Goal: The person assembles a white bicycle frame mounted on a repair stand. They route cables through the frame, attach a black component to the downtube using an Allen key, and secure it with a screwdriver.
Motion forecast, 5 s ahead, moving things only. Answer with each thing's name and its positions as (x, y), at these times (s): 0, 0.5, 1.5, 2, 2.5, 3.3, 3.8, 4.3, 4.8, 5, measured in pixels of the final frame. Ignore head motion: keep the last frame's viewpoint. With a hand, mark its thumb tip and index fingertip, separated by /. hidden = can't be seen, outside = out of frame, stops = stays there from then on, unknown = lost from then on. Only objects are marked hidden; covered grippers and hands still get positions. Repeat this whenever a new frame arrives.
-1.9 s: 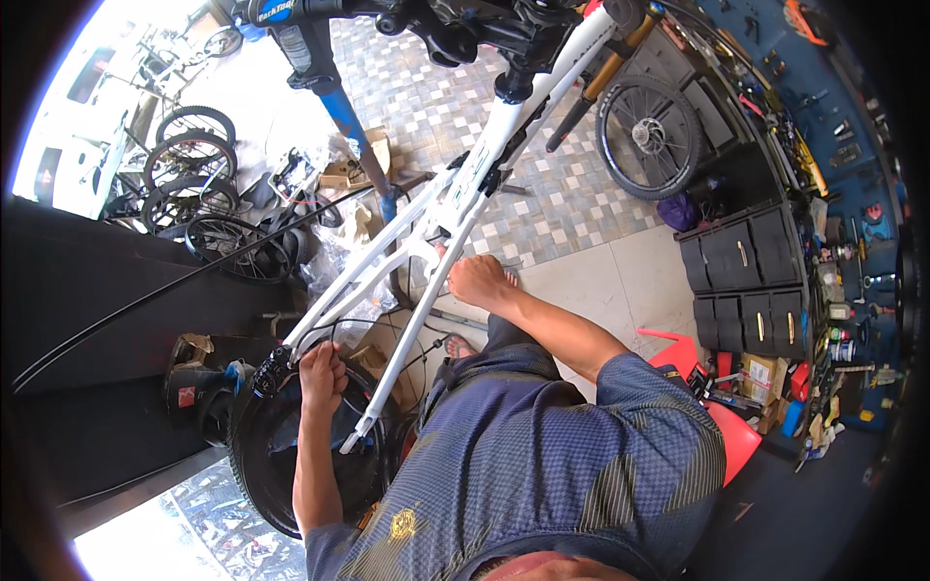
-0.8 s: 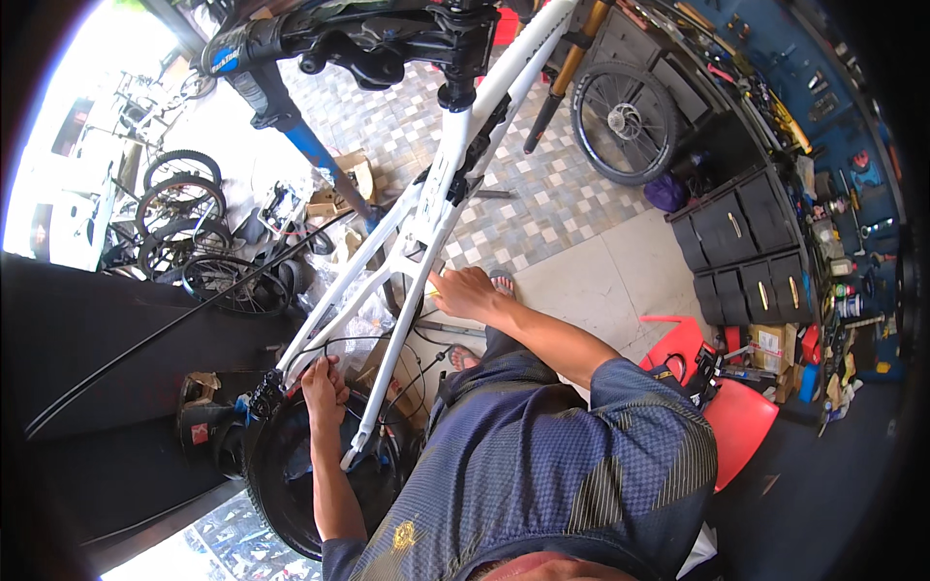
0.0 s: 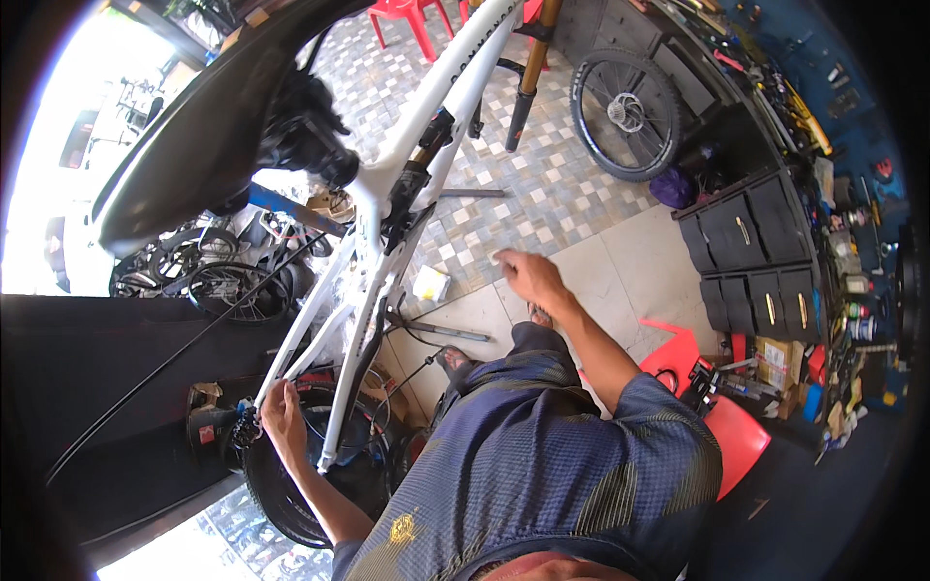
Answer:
thin long Allen key: hidden hidden (462, 149) (453, 159) (440, 180) (515, 206) (512, 199) hidden hidden hidden
left hand: (289, 383)/(287, 383) (348, 317)/(343, 330) (363, 311)/(348, 329) (363, 310)/(346, 327) (363, 312)/(346, 329) (462, 181)/(435, 165) (442, 151)/(434, 154) (436, 153)/(435, 156) (440, 166)/(436, 158) (449, 183)/(449, 176)
right hand: (506, 265)/(500, 255) (505, 180)/(490, 174) (479, 161)/(475, 159) (459, 165)/(455, 164) (454, 183)/(440, 182) (471, 157)/(461, 153) (461, 156)/(450, 155) (464, 161)/(447, 156) (497, 179)/(487, 177) (500, 181)/(493, 179)

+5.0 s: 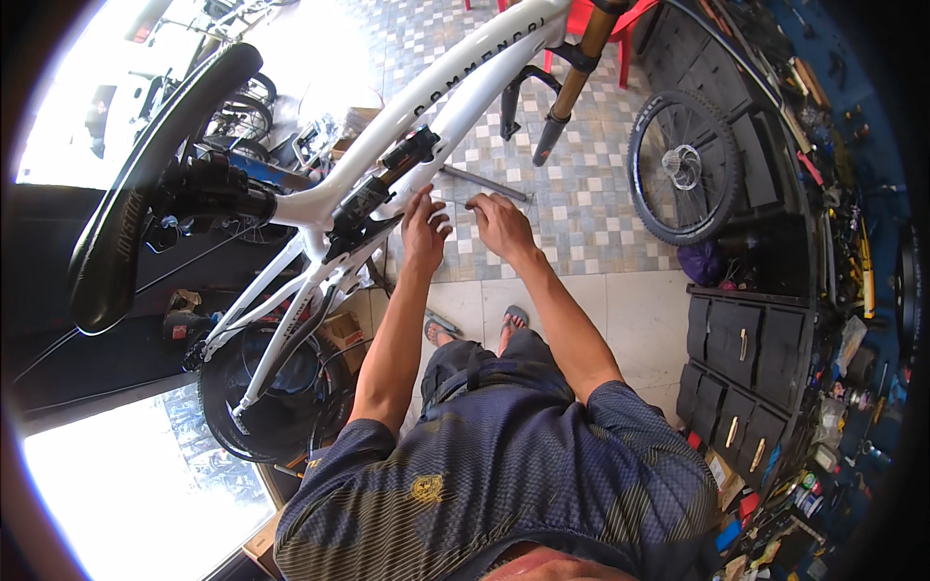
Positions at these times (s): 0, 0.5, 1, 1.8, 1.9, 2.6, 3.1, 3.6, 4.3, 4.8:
thin long Allen key: hidden (592, 302) (681, 313) hidden hidden hidden hidden hidden hidden hidden
left hand: (425, 196)/(432, 187) (562, 301)/(560, 300) (596, 270)/(592, 271) (690, 264)/(685, 264) (688, 281)/(682, 281) (722, 304)/(715, 303) (704, 325)/(697, 321) (720, 295)/(718, 289) (698, 355)/(693, 352) (702, 333)/(696, 324)
right hand: (478, 211)/(472, 206) (608, 327)/(605, 324) (677, 340)/(679, 334) (804, 438)/(805, 437) (803, 433)/(803, 432) (808, 427)/(809, 423) (828, 394)/(836, 386) (787, 415)/(793, 412) (790, 436)/(796, 431) (803, 443)/(807, 437)

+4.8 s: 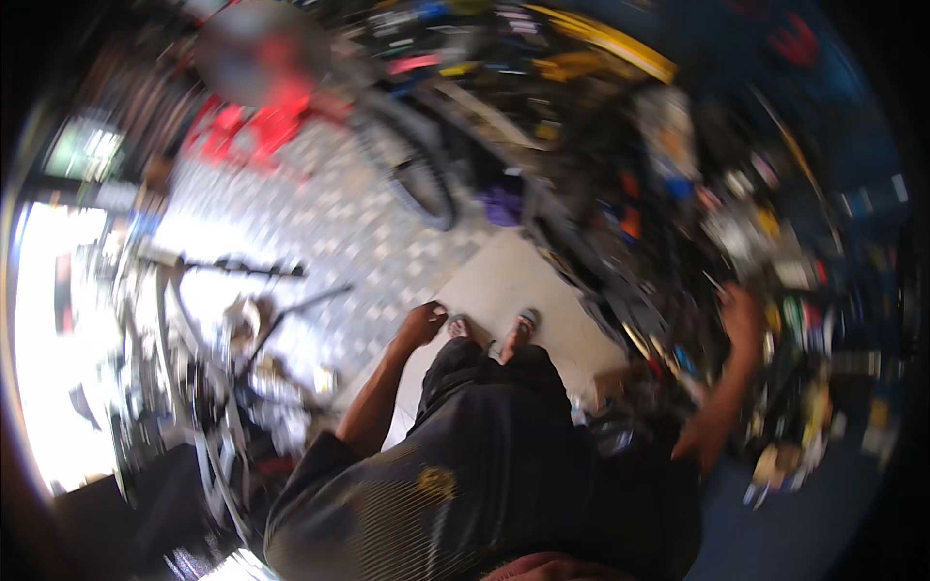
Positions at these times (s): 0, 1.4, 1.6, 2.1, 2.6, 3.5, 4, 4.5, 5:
dark L-shaped Allen key: (713, 282) (227, 358) (231, 356) (242, 350) (248, 348) (283, 369) (424, 292) (635, 185) hidden
small black bolt: hidden hidden hidden (236, 361) (247, 365) (268, 370) hidden hidden hidden
left hand: (447, 316)/(445, 310) (223, 370)/(229, 365) (226, 356)/(234, 354) (224, 353)/(232, 350) (236, 363)/(241, 361) (254, 360)/(265, 364) (295, 310)/(302, 311) (425, 258)/(429, 251) (423, 259)/(426, 254)
right hand: (725, 299)/(728, 286) (231, 360)/(235, 357) (233, 359)/(236, 357) (246, 342)/(252, 338) (255, 318)/(257, 312) (282, 365)/(286, 362) (508, 243)/(510, 233) (641, 204)/(645, 196) (665, 206)/(667, 195)

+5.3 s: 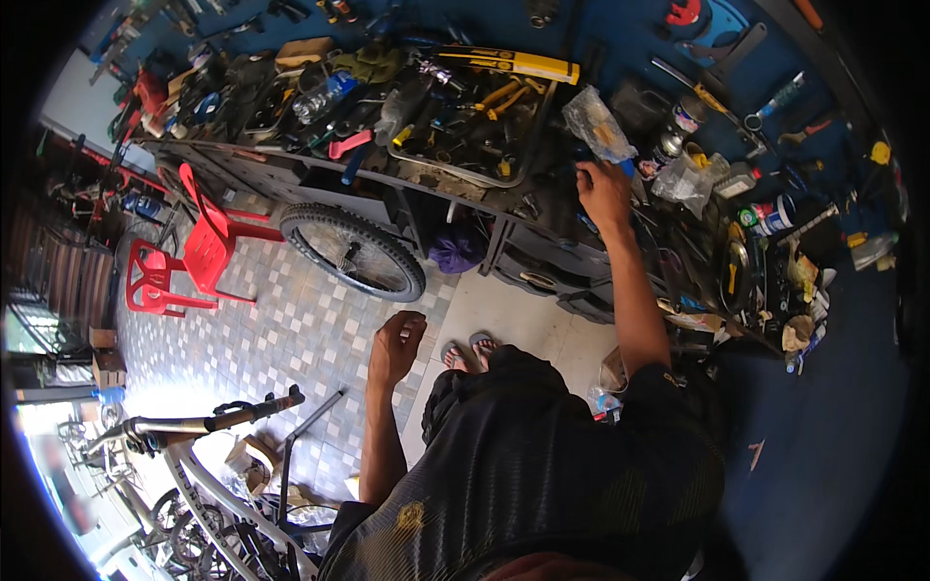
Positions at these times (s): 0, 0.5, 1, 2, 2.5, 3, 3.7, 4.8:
left hand: (422, 323)/(421, 317) (393, 368)/(391, 364) (407, 375)/(405, 372) (270, 524)/(274, 510) (265, 510)/(273, 501) (267, 509)/(279, 506) (264, 515)/(266, 499) (290, 535)/(279, 526)
right hand: (583, 173)/(582, 165) (446, 126)/(456, 116) (447, 72)/(448, 86) (277, 492)/(276, 488) (269, 483)/(271, 481) (275, 481)/(280, 476) (245, 529)/(246, 529) (290, 528)/(291, 528)

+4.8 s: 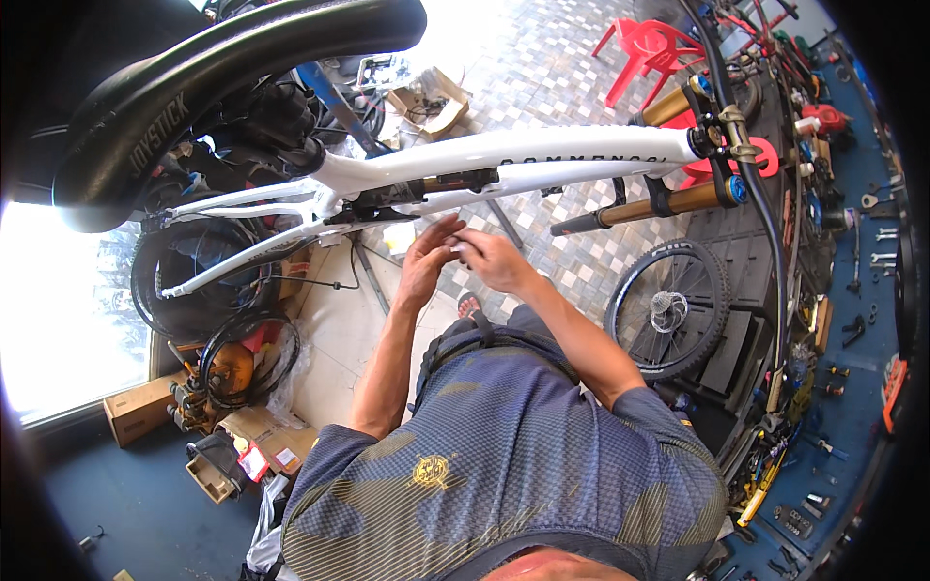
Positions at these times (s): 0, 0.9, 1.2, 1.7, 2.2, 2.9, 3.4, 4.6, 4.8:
left hand: (450, 240)/(457, 216) (501, 205)/(491, 210) (510, 208)/(494, 214) (494, 204)/(501, 210) (501, 205)/(499, 211) (502, 204)/(495, 211) (501, 203)/(502, 210) (494, 203)/(500, 206) (491, 194)/(494, 197)
right hand: (466, 246)/(456, 240) (493, 241)/(490, 247) (487, 244)/(500, 248) (495, 252)/(487, 258) (488, 254)/(498, 256) stops

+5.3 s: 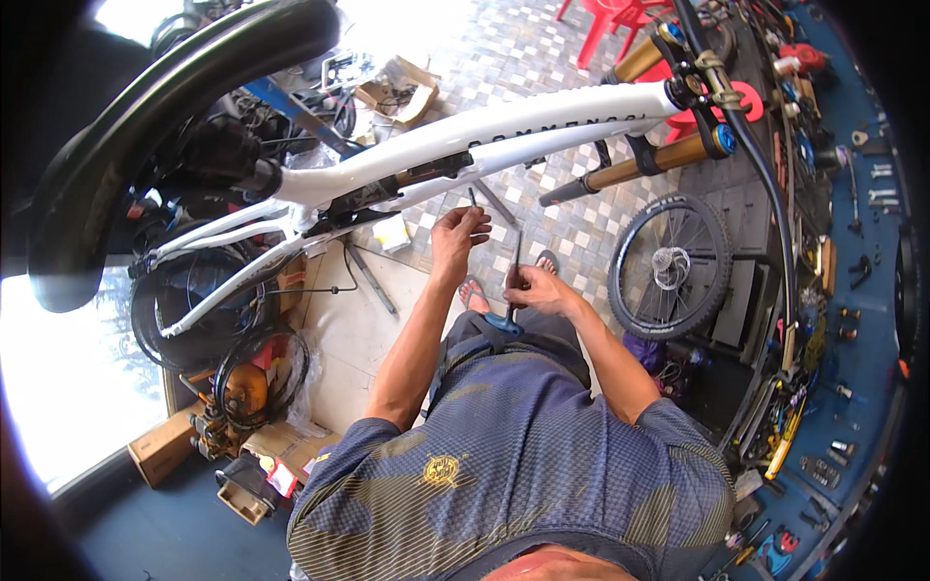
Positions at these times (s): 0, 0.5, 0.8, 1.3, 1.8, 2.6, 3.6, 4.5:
blue and black T-handle hex wrench: (509, 308) (629, 301) (671, 415) hidden hidden hidden hidden hidden
small black bolt: (472, 198) (586, 306) (646, 401) hidden hidden hidden hidden hidden
left hand: (476, 208)/(481, 211) (582, 313)/(578, 306) (643, 403)/(643, 395) (634, 442)/(635, 437) (629, 424)/(627, 416) (608, 397)/(604, 384) (430, 162)/(438, 159) (431, 164)/(441, 158)
right hand: (505, 291)/(508, 289) (610, 310)/(605, 302) (659, 419)/(657, 412) (667, 557)/(662, 559) (676, 544)/(673, 546) (714, 463)/(718, 458) (446, 178)/(448, 141) (438, 179)/(436, 154)

